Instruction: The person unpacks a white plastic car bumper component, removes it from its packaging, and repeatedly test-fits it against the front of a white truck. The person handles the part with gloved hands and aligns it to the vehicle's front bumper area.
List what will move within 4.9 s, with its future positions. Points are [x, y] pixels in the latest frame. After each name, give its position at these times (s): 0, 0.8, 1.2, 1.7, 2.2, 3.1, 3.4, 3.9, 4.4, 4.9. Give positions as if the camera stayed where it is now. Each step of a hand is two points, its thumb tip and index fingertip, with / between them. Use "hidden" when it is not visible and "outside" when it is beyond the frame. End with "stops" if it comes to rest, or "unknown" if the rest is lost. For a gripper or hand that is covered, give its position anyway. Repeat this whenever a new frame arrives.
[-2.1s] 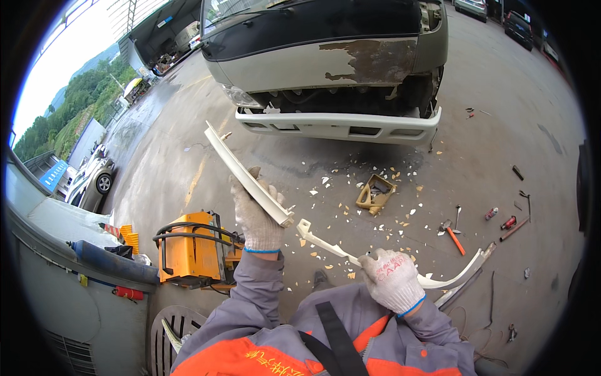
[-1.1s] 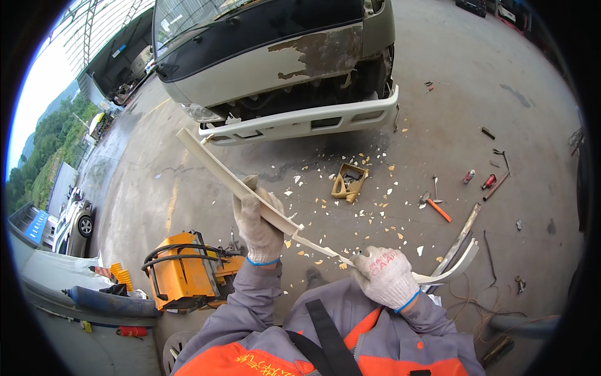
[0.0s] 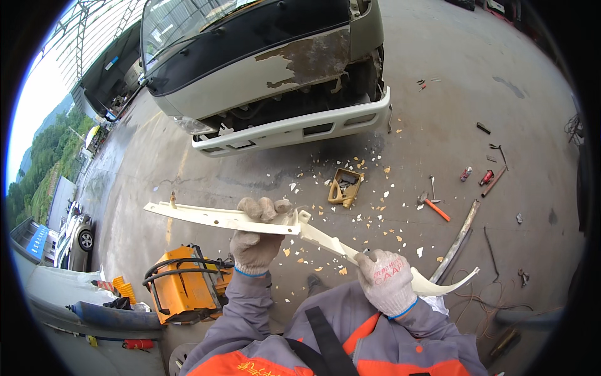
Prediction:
white perforated trim strip: [224, 219] [183, 240] [147, 277] [135, 295] [150, 248] [111, 230] [114, 223] [102, 219] [93, 248] [88, 263]
clean white curved corner panel: [362, 260] [300, 249] [231, 265] [212, 277] [210, 220] [151, 181] [140, 186] [120, 190] [103, 213] [92, 244]
left hand: [256, 238]/[255, 215] [233, 260]/[208, 234] [179, 278]/[165, 269] [156, 286]/[153, 285] [174, 227]/[164, 235] [120, 204]/[115, 214] [118, 204]/[116, 217] [105, 212]/[104, 223] [94, 243]/[95, 248] [90, 260]/[91, 268]
right hand: [364, 270]/[362, 260] [318, 263]/[305, 254] [249, 270]/[235, 267] [226, 276]/[218, 274] [222, 217]/[215, 217] [155, 198]/[144, 201] [145, 198]/[135, 203] [122, 202]/[119, 205] [104, 227]/[103, 228] [95, 252]/[93, 254]

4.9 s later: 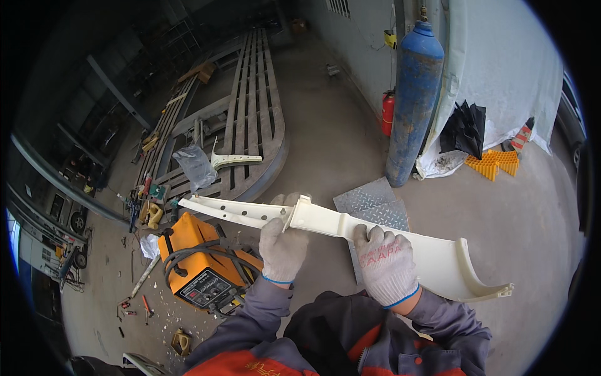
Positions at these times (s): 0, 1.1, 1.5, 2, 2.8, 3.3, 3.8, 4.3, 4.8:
white perforated trim strip: [239, 212] [159, 186] [145, 194] [140, 160] [168, 155] [150, 154] [137, 153] [124, 154] [123, 147]
clean white curved corner panel: [423, 258] [224, 177] [187, 170] [187, 159] [196, 149] [196, 152] [183, 139] [157, 139] [156, 136]
cracked cream Y-shaped corner panel: [222, 161] [222, 161] [222, 161] [218, 171] [191, 125] [186, 128] [188, 129] [194, 126] [193, 123]
left hand: [279, 221]/[286, 195] [175, 171]/[179, 168] [163, 184]/[160, 188] [158, 155]/[155, 172] [173, 149]/[181, 152] [175, 151]/[184, 153] [150, 149]/[156, 149] [138, 151]/[143, 147] [133, 149]/[137, 144]
right hand: [370, 247]/[372, 232] [234, 180]/[222, 174] [218, 169]/[220, 169] [233, 174]/[236, 175] [218, 116]/[211, 109] [212, 119]/[205, 112] [212, 114]/[208, 111] [214, 113]/[209, 108] [210, 113]/[205, 104]

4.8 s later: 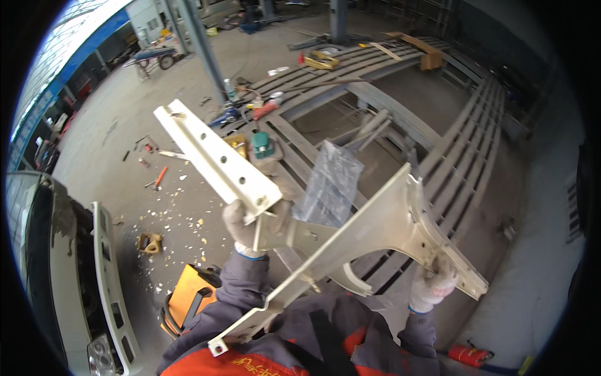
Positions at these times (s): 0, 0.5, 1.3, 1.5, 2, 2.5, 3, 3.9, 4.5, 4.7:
white perforated trim strip: [218, 158] [208, 172] [189, 170] [195, 166] [188, 166] [108, 206] [118, 245] [126, 318] [153, 339] [170, 331]
clean white curved corner panel: [315, 236] [353, 269] [334, 276] [334, 276] [310, 260] [257, 256] [273, 292] [266, 354] [298, 335] [312, 327]
cracked cream Y-shaped corner panel: [393, 221] [374, 206] [368, 219] [369, 220] [367, 215] [379, 238] [363, 250] stops
left hand: [232, 207]/[263, 176] [222, 226]/[252, 188] [206, 238]/[227, 208] [208, 235]/[229, 208] [202, 214]/[224, 185] [132, 247]/[148, 194] [149, 298]/[160, 242] [150, 354]/[165, 309] [181, 348]/[176, 315] [203, 340]/[198, 310]
right hand: [425, 261]/[441, 253] [418, 258]/[447, 247] [402, 262]/[430, 240] [399, 263]/[431, 236] [393, 263]/[414, 237] [389, 276]/[406, 261] [379, 284]/[392, 266] [339, 288]/[334, 285] [341, 332]/[335, 324] [353, 327]/[348, 319]

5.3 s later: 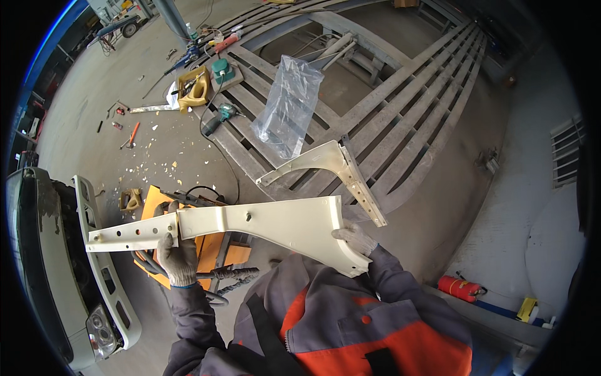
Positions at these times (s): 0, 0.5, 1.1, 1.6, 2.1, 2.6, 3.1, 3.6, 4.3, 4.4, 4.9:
white perforated trim strip: [133, 236] [120, 250] [110, 260] [107, 277] [110, 272] [112, 265] [109, 273] [97, 261] [101, 268] [102, 270] [99, 276]
clean white curved corner panel: [282, 226] [275, 233] [265, 230] [264, 230] [261, 230] [256, 231] [251, 241] [253, 240] [251, 243] [250, 245] [243, 247]
left hand: [170, 236]/[162, 206] [158, 249]/[145, 217] [142, 255]/[132, 222] [148, 269]/[130, 229] [137, 270]/[124, 230] [132, 265]/[124, 228] [138, 269]/[120, 234] [121, 260]/[113, 236] [108, 265]/[113, 240] [108, 267]/[112, 240] [110, 271]/[107, 244]
right hand: [333, 234]/[328, 227] [326, 238]/[322, 230] [337, 231]/[326, 223] [336, 230]/[324, 223] [335, 229]/[324, 222] [340, 228]/[332, 222] [320, 238]/[315, 235] [307, 242]/[305, 244] [310, 245]/[307, 243] [311, 244]/[308, 241] [318, 241]/[308, 236]

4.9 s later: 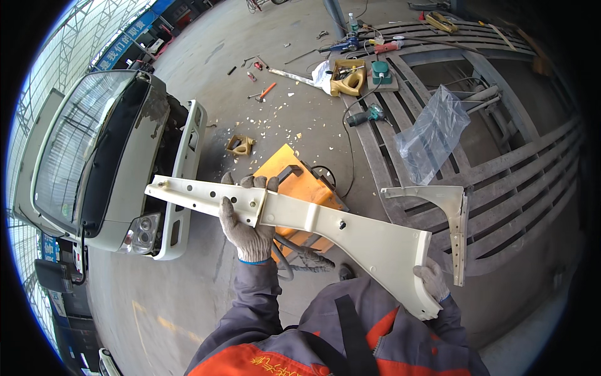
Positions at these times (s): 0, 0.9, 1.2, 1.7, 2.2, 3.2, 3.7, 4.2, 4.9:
white perforated trim strip: [207, 197] [194, 183] [182, 191] [169, 216] [184, 216] [173, 223] [164, 226] [168, 216] [170, 207]
clean white curved corner panel: [368, 244] [348, 249] [329, 255] [313, 251] [319, 249] [320, 236] [316, 238] [312, 245] [311, 254]
left hand: [226, 200]/[234, 173] [234, 190]/[233, 169] [222, 195]/[217, 184] [198, 212]/[201, 192] [190, 214]/[211, 196] [180, 227]/[196, 193] [187, 224]/[190, 192] [175, 235]/[200, 192] [184, 221]/[208, 194]
right hand: [417, 270]/[410, 262] [402, 254]/[386, 265] [407, 247]/[387, 257] [435, 270]/[404, 268] [426, 284]/[413, 270] [407, 291]/[412, 272] [406, 292]/[412, 276] [409, 300]/[418, 281] [425, 293]/[423, 275]

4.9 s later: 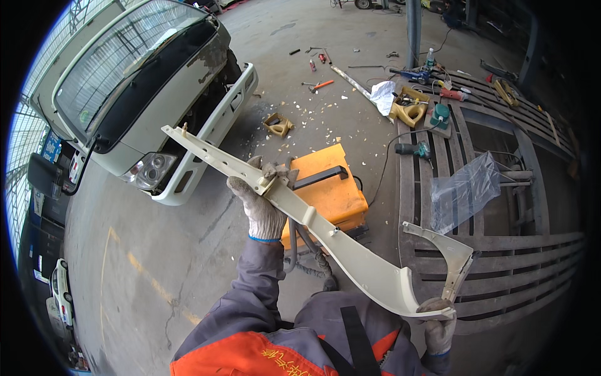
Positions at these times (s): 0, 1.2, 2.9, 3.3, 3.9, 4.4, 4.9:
white perforated trim strip: [216, 158] [262, 130] [303, 165] [303, 164] [306, 167] [311, 163] [310, 170]
clean white curved corner panel: [352, 259] [365, 266] [386, 286] [385, 288] [380, 286] [383, 286] [375, 283]
left hand: [227, 179]/[260, 161] [288, 162]/[291, 152] [320, 211]/[322, 199] [319, 213]/[324, 202] [320, 219]/[315, 195] [325, 215]/[322, 195] [319, 213]/[319, 193]
right hand: [431, 327]/[428, 311] [432, 270]/[423, 263] [425, 292]/[439, 282] [446, 291]/[437, 284] [442, 291]/[427, 288] [441, 292]/[427, 289] [433, 297]/[428, 293]

